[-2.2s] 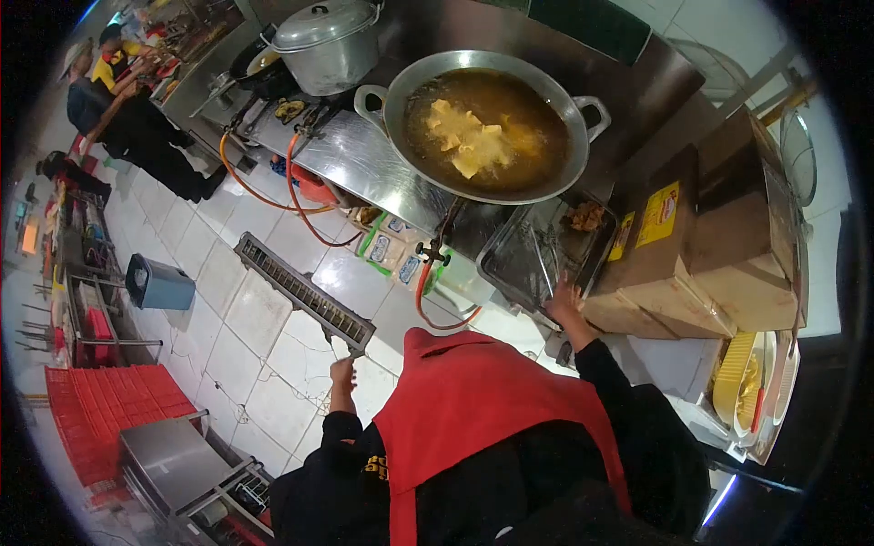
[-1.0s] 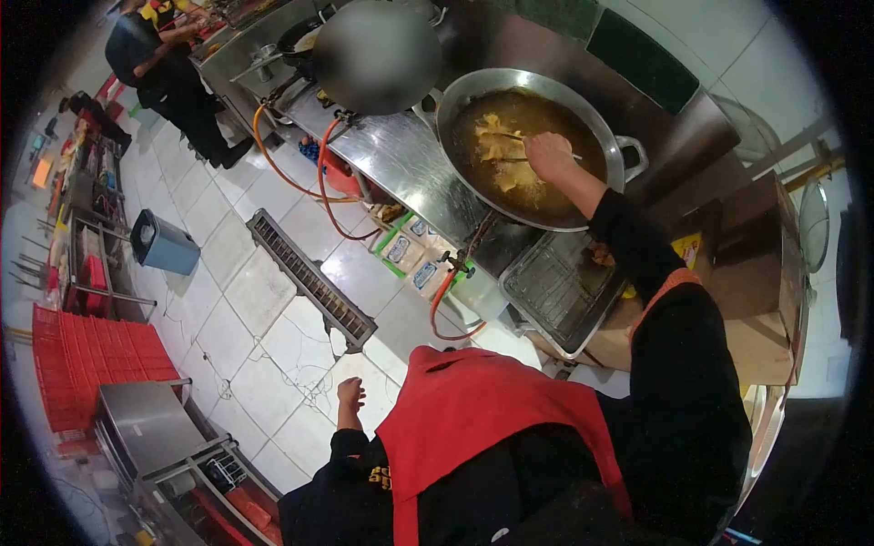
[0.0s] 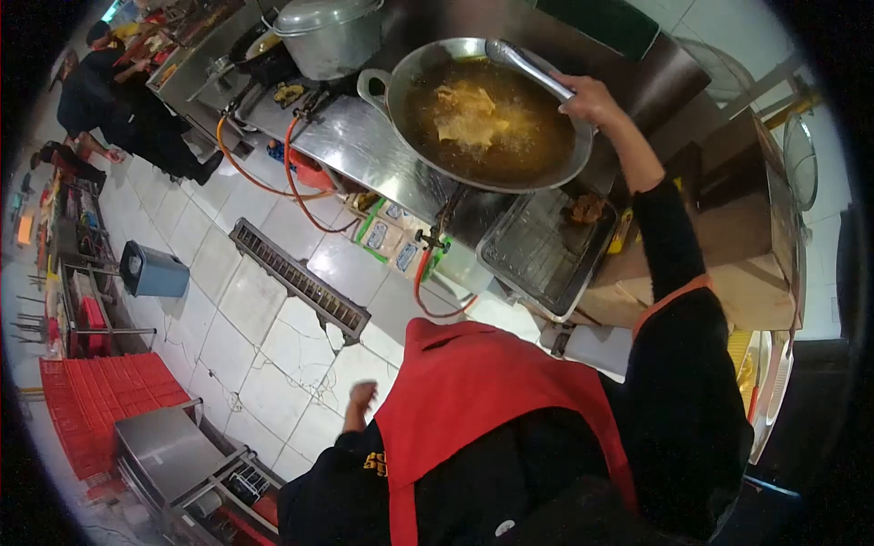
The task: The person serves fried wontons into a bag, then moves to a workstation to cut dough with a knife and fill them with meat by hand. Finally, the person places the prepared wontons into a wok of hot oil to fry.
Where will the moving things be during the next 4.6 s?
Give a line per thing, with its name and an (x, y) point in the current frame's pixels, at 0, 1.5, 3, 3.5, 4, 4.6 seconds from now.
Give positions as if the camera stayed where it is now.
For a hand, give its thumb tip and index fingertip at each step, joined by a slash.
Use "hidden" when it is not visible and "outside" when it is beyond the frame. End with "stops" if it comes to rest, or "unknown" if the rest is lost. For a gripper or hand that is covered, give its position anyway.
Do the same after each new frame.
metal tongs: (531, 71) (482, 98) (636, 189) (586, 215) (572, 246) (564, 277)
golden fried wonton: (466, 101) (470, 80) (644, 150) (577, 190) (570, 190) (570, 190)
left hand: (369, 374)/(372, 374) (362, 413)/(362, 408) (366, 361)/(367, 357) (367, 348)/(368, 344) (363, 369)/(367, 365) (447, 307)/(445, 296)
right hand: (565, 108)/(552, 72) (501, 113)/(503, 104) (635, 230)/(655, 201) (586, 236)/(588, 223) (585, 283)/(596, 252) (569, 321)/(573, 296)

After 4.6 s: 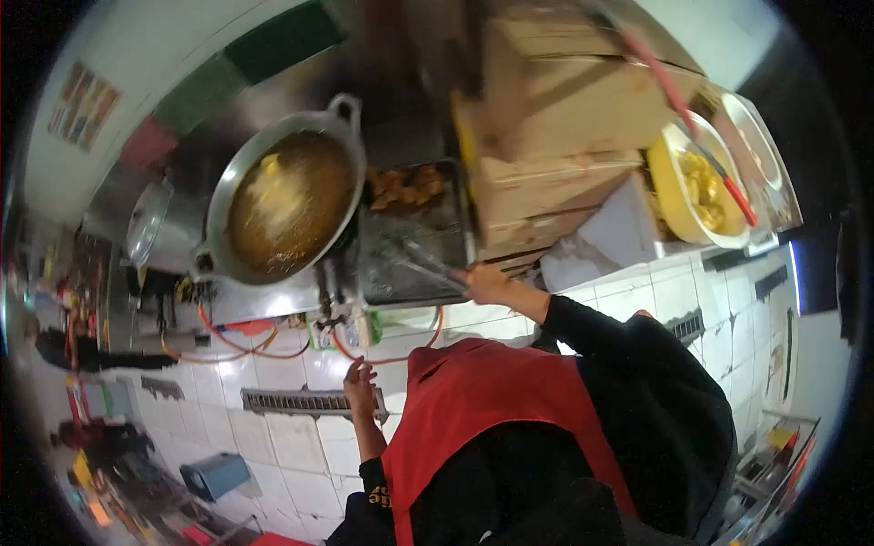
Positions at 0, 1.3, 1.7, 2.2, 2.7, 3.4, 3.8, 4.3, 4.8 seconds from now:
red-handled knife: (718, 171) (759, 176) (745, 190) (742, 204) (743, 161) (757, 190) (748, 196) (750, 168) (748, 152)
bunch of yellow wonton dough: hidden (701, 165) (721, 142) (728, 148) (747, 151) (745, 153) (747, 151) (753, 151) (749, 158)
left hand: (365, 366)/(363, 358) (698, 178)/(693, 154) (717, 130)/(720, 129) (724, 125)/(729, 128) (742, 129)/(748, 131) (753, 172)/(745, 150) (748, 139)/(752, 144) (750, 135)/(757, 136) (744, 132)/(751, 147)
right hand: (468, 298)/(457, 273) (763, 203)/(761, 196) (754, 226)/(758, 218) (749, 237)/(754, 232) (746, 200)/(753, 191) (760, 221)/(767, 218) (752, 227)/(757, 226) (752, 203)/(758, 198) (751, 191)/(757, 185)

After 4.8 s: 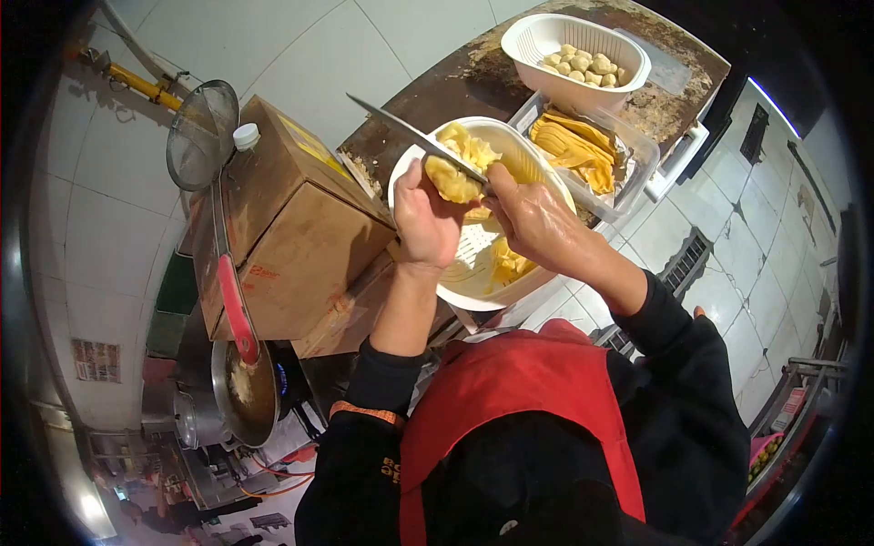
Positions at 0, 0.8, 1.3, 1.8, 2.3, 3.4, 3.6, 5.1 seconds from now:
red-handled knife: (453, 161) (500, 213) stops
bunch of yellow wonton dough: (453, 175) (444, 211) (458, 216) (487, 201) (488, 218) (502, 241) (509, 239) (453, 198)
left hand: (406, 160)/(455, 147) (449, 209)/(450, 183) (458, 228)/(468, 189) (487, 220)/(506, 160) (484, 237)/(511, 195) (490, 250)/(516, 211) (500, 256)/(526, 226) (464, 198)/(482, 173)
right hand: (502, 205)/(503, 190) (535, 171)/(517, 155) (571, 131)/(578, 131) (520, 150)/(526, 163) (522, 154)/(509, 156) (544, 100)/(539, 105) (529, 109)/(524, 110) (485, 194)/(452, 154)

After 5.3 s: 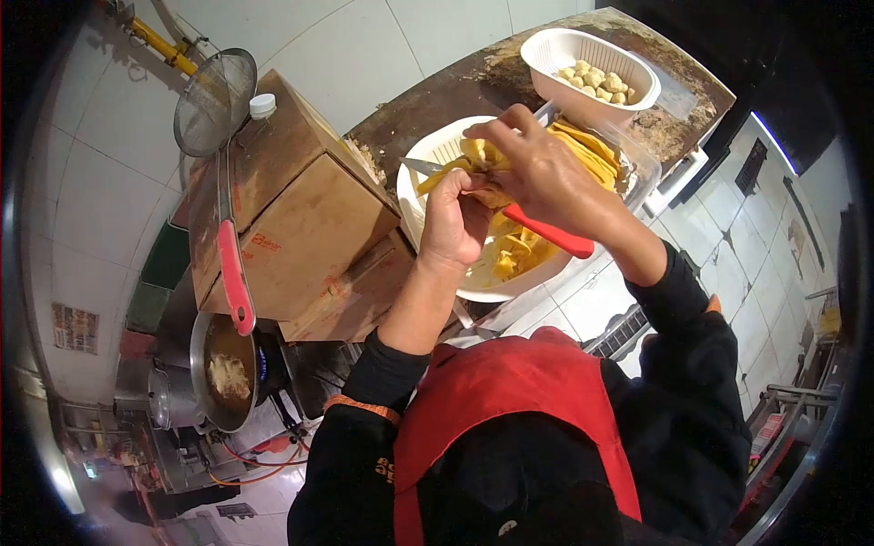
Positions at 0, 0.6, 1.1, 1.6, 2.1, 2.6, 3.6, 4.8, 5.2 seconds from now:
bunch of yellow wonton dough: (472, 172) (463, 176) (467, 177) (462, 186) (459, 175) (488, 204) (440, 186) (484, 199) (468, 192)
left hand: (466, 174)/(488, 159) (472, 184)/(473, 152) (479, 185)/(482, 141) (474, 189)/(489, 150) (460, 178)/(471, 151) (402, 144)/(484, 139) (416, 178)/(447, 171) (469, 196)/(480, 173) (448, 179)/(473, 164)
right hand: (498, 176)/(480, 132) (511, 183)/(493, 141) (500, 180)/(488, 135) (501, 191)/(483, 152) (490, 188)/(474, 134) (513, 184)/(511, 162) (538, 210)/(528, 205) (517, 109)/(519, 113) (455, 157)/(438, 148)

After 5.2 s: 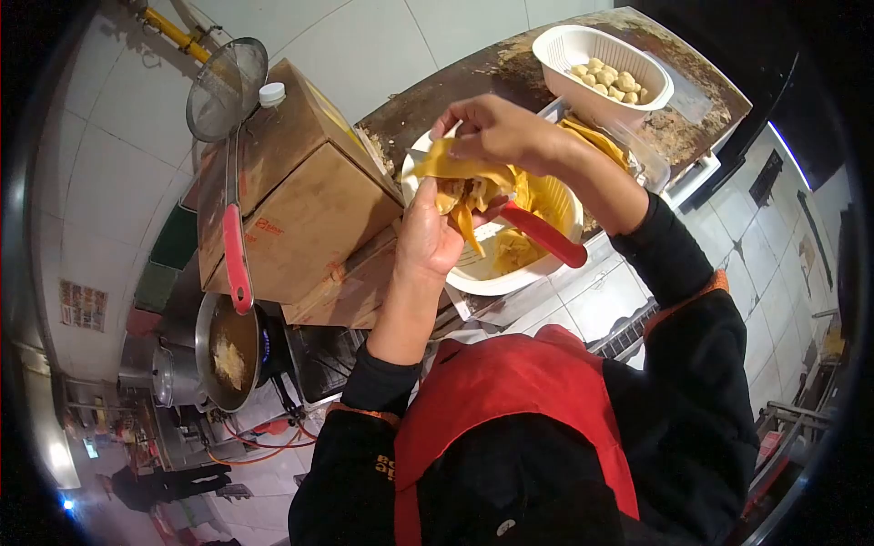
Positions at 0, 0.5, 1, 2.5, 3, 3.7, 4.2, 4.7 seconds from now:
bunch of yellow wonton dough: (466, 184) (474, 185) (437, 193) (293, 317) (255, 398) (236, 430) (245, 430) (273, 434)
left hand: (447, 170)/(472, 157) (458, 184)/(472, 174) (438, 176)/(448, 164) (319, 301)/(306, 274) (274, 386)/(262, 364) (257, 413)/(247, 399) (259, 416)/(254, 404) (286, 433)/(283, 414)
right hand: (453, 149)/(437, 140) (453, 140)/(444, 132) (446, 169)/(437, 160) (363, 312)/(349, 286) (289, 376)/(296, 361) (269, 420)/(257, 402) (271, 413)/(264, 396) (297, 430)/(295, 417)

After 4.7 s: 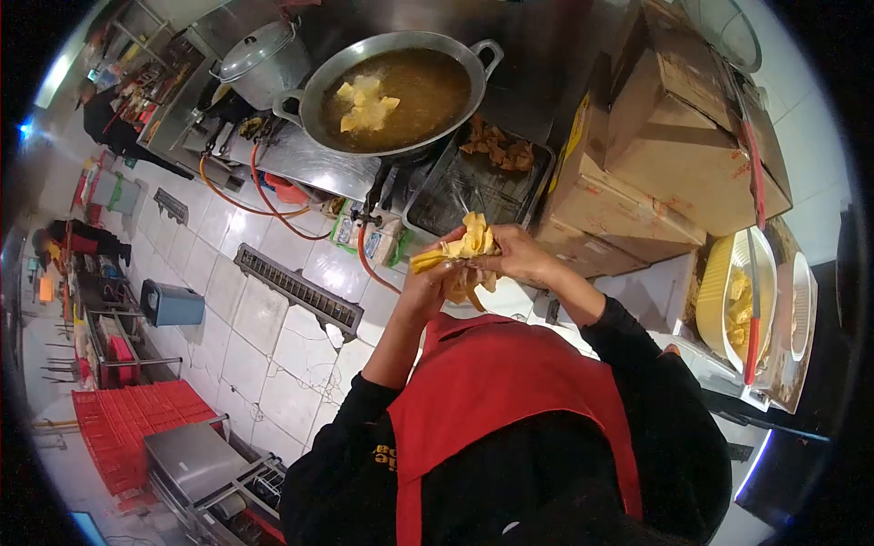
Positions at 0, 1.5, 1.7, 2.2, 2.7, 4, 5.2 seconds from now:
metal tongs: (468, 199) (468, 199) (468, 199) (468, 199) (469, 213) (382, 122) (387, 125)
bunch of yellow wonton dough: (466, 250) (371, 174) (400, 126) (404, 111) (404, 111) (368, 115) (347, 117)
left hand: (461, 259)/(463, 231) (340, 218)/(339, 204) (337, 276)/(334, 269) (372, 400)/(373, 403) (369, 344)/(364, 342) (370, 385)/(369, 384) (368, 363)/(366, 361)
right hand: (469, 266)/(470, 246) (392, 164)/(391, 142) (415, 118)/(423, 99) (449, 97)/(450, 85) (479, 251)/(490, 218) (420, 122)/(392, 113) (440, 131)/(411, 113)

